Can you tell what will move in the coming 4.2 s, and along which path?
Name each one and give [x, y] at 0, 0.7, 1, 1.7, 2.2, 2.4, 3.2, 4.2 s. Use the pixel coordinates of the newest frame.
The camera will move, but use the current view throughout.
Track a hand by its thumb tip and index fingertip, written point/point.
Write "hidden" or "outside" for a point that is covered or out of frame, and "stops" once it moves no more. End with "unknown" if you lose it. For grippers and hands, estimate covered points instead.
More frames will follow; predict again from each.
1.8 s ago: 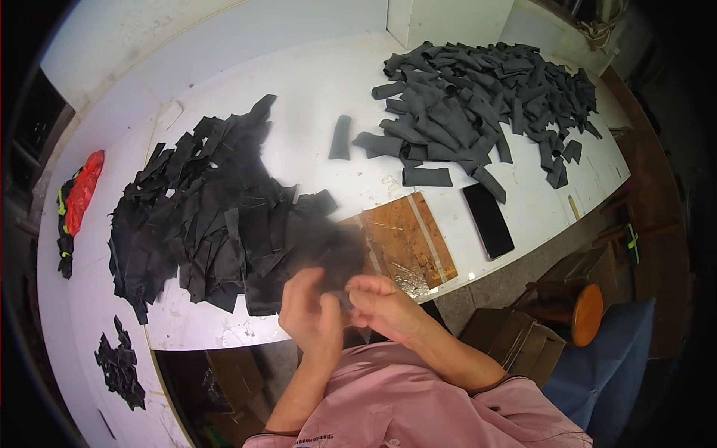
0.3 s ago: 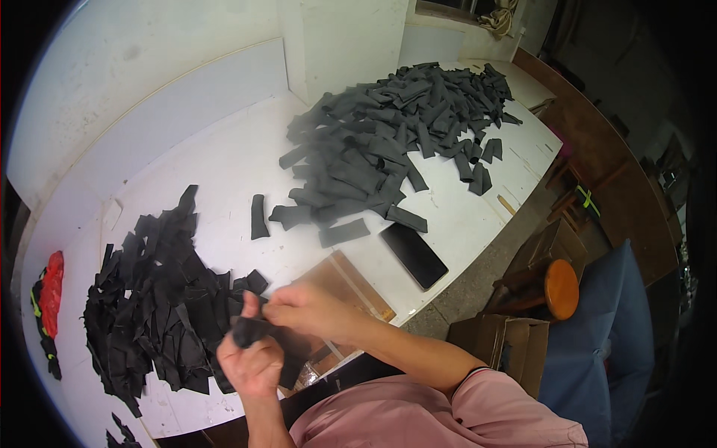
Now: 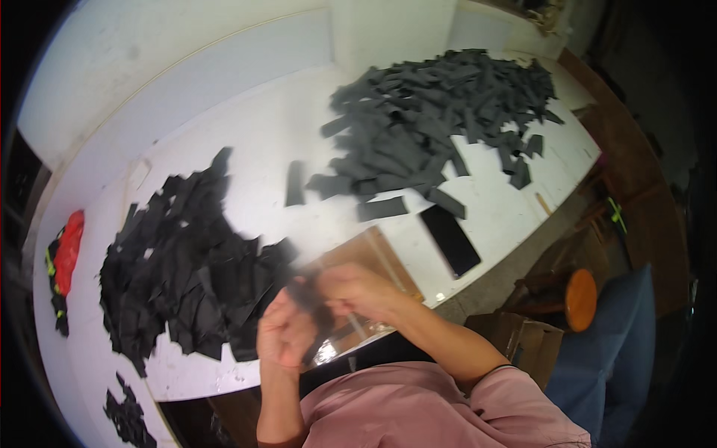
dark gray fabric sleeve: [307, 300] [310, 292] [319, 285] [319, 285] [288, 285] [379, 101] hidden hidden
dark gray fabric sleeve: hidden hidden hidden hidden hidden [301, 312] [316, 334] [324, 332]
left hand: [285, 304]/[292, 276] [309, 305]/[306, 289] [337, 292]/[327, 284] [322, 291]/[323, 284] [286, 312]/[283, 296] [306, 333]/[296, 322] [291, 336]/[290, 337] [303, 360]/[300, 351]
right hand: [311, 282]/[321, 300] [329, 307]/[341, 293] [331, 298]/[338, 295] [327, 301]/[328, 291] [312, 297]/[333, 296] [357, 161]/[350, 187] [316, 346]/[316, 344] [314, 333]/[307, 327]

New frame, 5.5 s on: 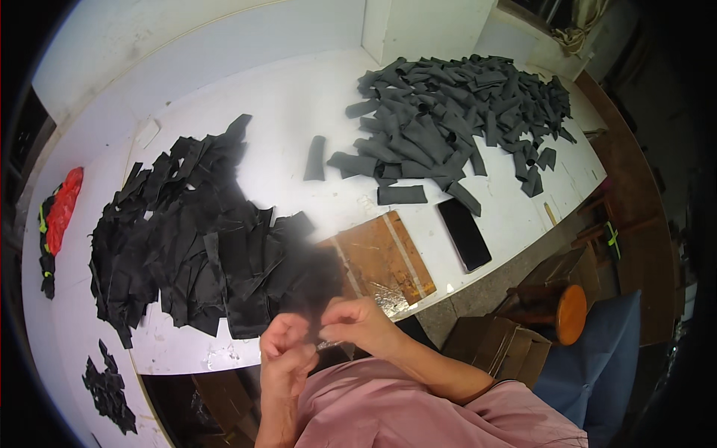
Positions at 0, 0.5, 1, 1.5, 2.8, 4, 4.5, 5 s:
dark gray fabric sleeve: [315, 317] [321, 346] [340, 316] [341, 264] [334, 265] [325, 271] hidden hidden
left hand: [306, 341]/[299, 329] [308, 361]/[315, 326] [316, 314]/[319, 282] [308, 264]/[328, 235] [336, 282]/[331, 263] [296, 266]/[306, 257] [287, 187]/[286, 180] [308, 283]/[301, 279]
right hand: [323, 333]/[325, 332] [325, 326]/[328, 334] [345, 286]/[353, 284] [344, 236]/[344, 258] [344, 284]/[358, 272] [339, 288]/[361, 277] [442, 115]/[416, 132] [363, 322]/[363, 324]

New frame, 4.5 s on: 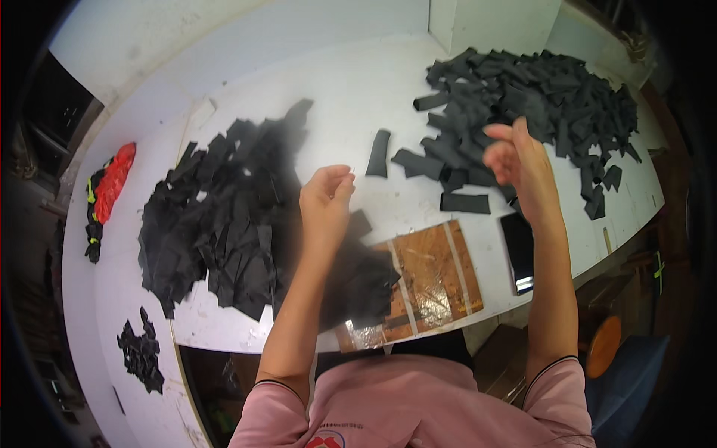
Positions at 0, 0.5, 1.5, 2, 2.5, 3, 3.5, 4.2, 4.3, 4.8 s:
dark gray fabric sleeve: hidden [361, 275] [360, 297] [358, 325] [350, 317] [352, 327] [369, 353] [387, 319] [383, 288] [397, 292]
left hand: [348, 185]/[348, 177] [360, 281]/[353, 276] [346, 333]/[338, 318] [351, 337]/[347, 336] [340, 312]/[332, 302] [345, 332]/[343, 309] [352, 363]/[367, 331] [349, 301]/[386, 275] [348, 271]/[388, 248] [385, 296]/[388, 276]
right hand: [520, 131]/[491, 144] [406, 329]/[406, 331] [361, 306]/[354, 311] [366, 332]/[371, 323] [364, 315]/[363, 312] [366, 321]/[363, 316] [378, 320]/[375, 327] [408, 267]/[408, 285] [404, 256]/[404, 275] [405, 278]/[416, 275]

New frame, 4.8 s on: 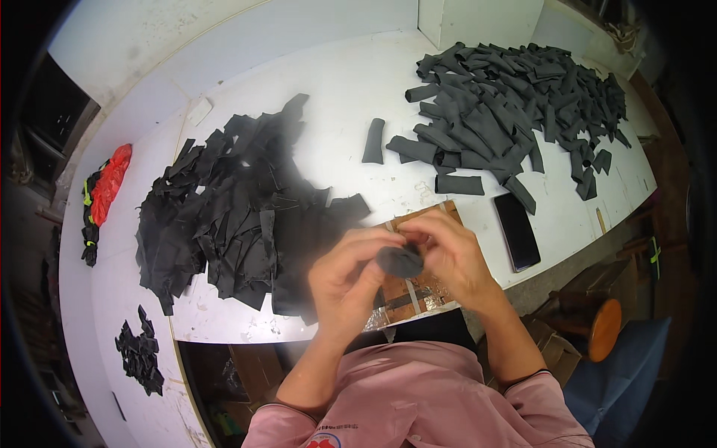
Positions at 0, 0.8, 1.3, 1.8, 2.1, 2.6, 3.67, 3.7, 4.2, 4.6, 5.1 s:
dark gray fabric sleeve: [399, 261] [397, 252] [409, 266] [380, 263] [384, 261] hidden hidden hidden hidden hidden hidden
dark gray fabric sleeve: hidden hidden hidden hidden hidden [355, 270] [399, 342] [402, 344] [371, 311] [371, 298] [371, 299]
left hand: [387, 264]/[390, 244] [419, 267]/[417, 256] [405, 264]/[410, 243] [347, 253]/[359, 244] [370, 257]/[372, 244] [369, 271]/[350, 250] [343, 312]/[358, 294] [347, 307]/[362, 294] [362, 322]/[359, 320] [358, 305]/[350, 300] [354, 311]/[350, 297]
right hand: [406, 248]/[415, 246] [406, 272]/[407, 269] [407, 271]/[408, 259] [391, 277]/[412, 274] [394, 275]/[415, 273] [449, 208]/[445, 216] [384, 326]/[396, 326] [386, 330]/[400, 328] [380, 323]/[394, 297] [382, 302]/[384, 294] [374, 308]/[376, 314]

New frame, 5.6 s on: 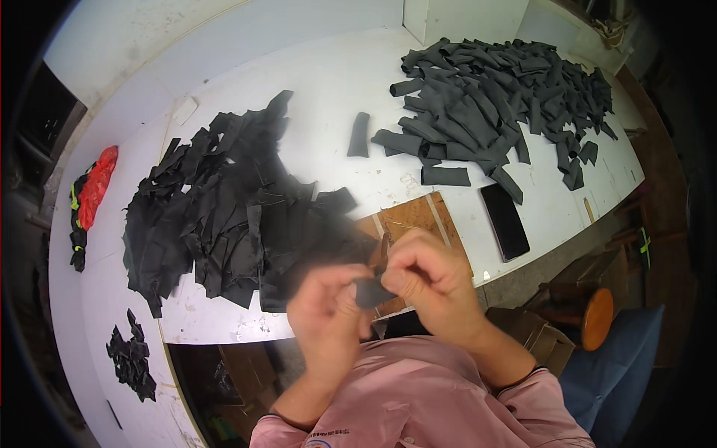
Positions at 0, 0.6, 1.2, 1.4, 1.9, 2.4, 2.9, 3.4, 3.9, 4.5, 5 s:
dark gray fabric sleeve: [373, 291] [372, 257] [363, 255] [399, 250] [355, 252] [373, 158] [387, 78] stops
dark gray fabric sleeve: hidden hidden hidden hidden hidden [345, 266] [358, 269] [354, 266] [339, 285] stops
left hand: [353, 284]/[352, 271] [368, 251]/[366, 219] [383, 258]/[380, 241] [411, 259]/[409, 249] [343, 253]/[345, 244] [323, 263]/[320, 261] [314, 272]/[310, 259] [345, 315]/[335, 303] [323, 304]/[322, 300] [333, 299]/[328, 298] [327, 294]/[322, 288]
right hand: [384, 278]/[388, 275] [384, 241]/[384, 253] [382, 263]/[401, 257] [394, 266]/[400, 264] [376, 268]/[401, 256] [391, 291]/[401, 284] [353, 283]/[343, 288] [352, 270]/[344, 284] [360, 294]/[375, 300] [351, 295]/[359, 293] [353, 291]/[357, 288]

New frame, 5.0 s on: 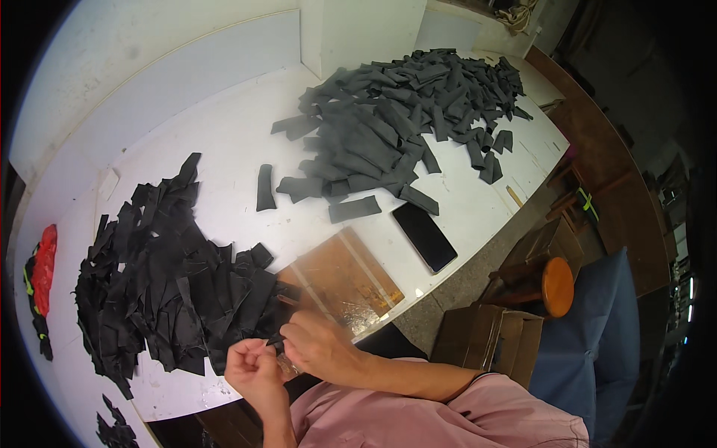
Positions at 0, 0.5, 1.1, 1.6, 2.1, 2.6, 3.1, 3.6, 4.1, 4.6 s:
dark gray fabric sleeve: [276, 340] [276, 344] [293, 339] [294, 304] [292, 301] [257, 301] [305, 301] [309, 300] [277, 311] [361, 89]
left hand: [266, 348]/[260, 344] [268, 353]/[263, 342] [294, 348]/[285, 340] [264, 299]/[282, 275] [271, 302]/[277, 281] [262, 319]/[258, 316] [322, 305]/[317, 295] [301, 303]/[295, 284] [252, 316]/[253, 307] [285, 306]/[265, 293]
right hand: [287, 341]/[290, 337] [284, 346]/[289, 357] [302, 339]/[306, 334] [299, 278]/[308, 297] [293, 286]/[303, 299] [291, 320]/[308, 293] [311, 304]/[304, 296] [311, 313]/[312, 304] [306, 318]/[324, 308] [325, 186]/[312, 207]

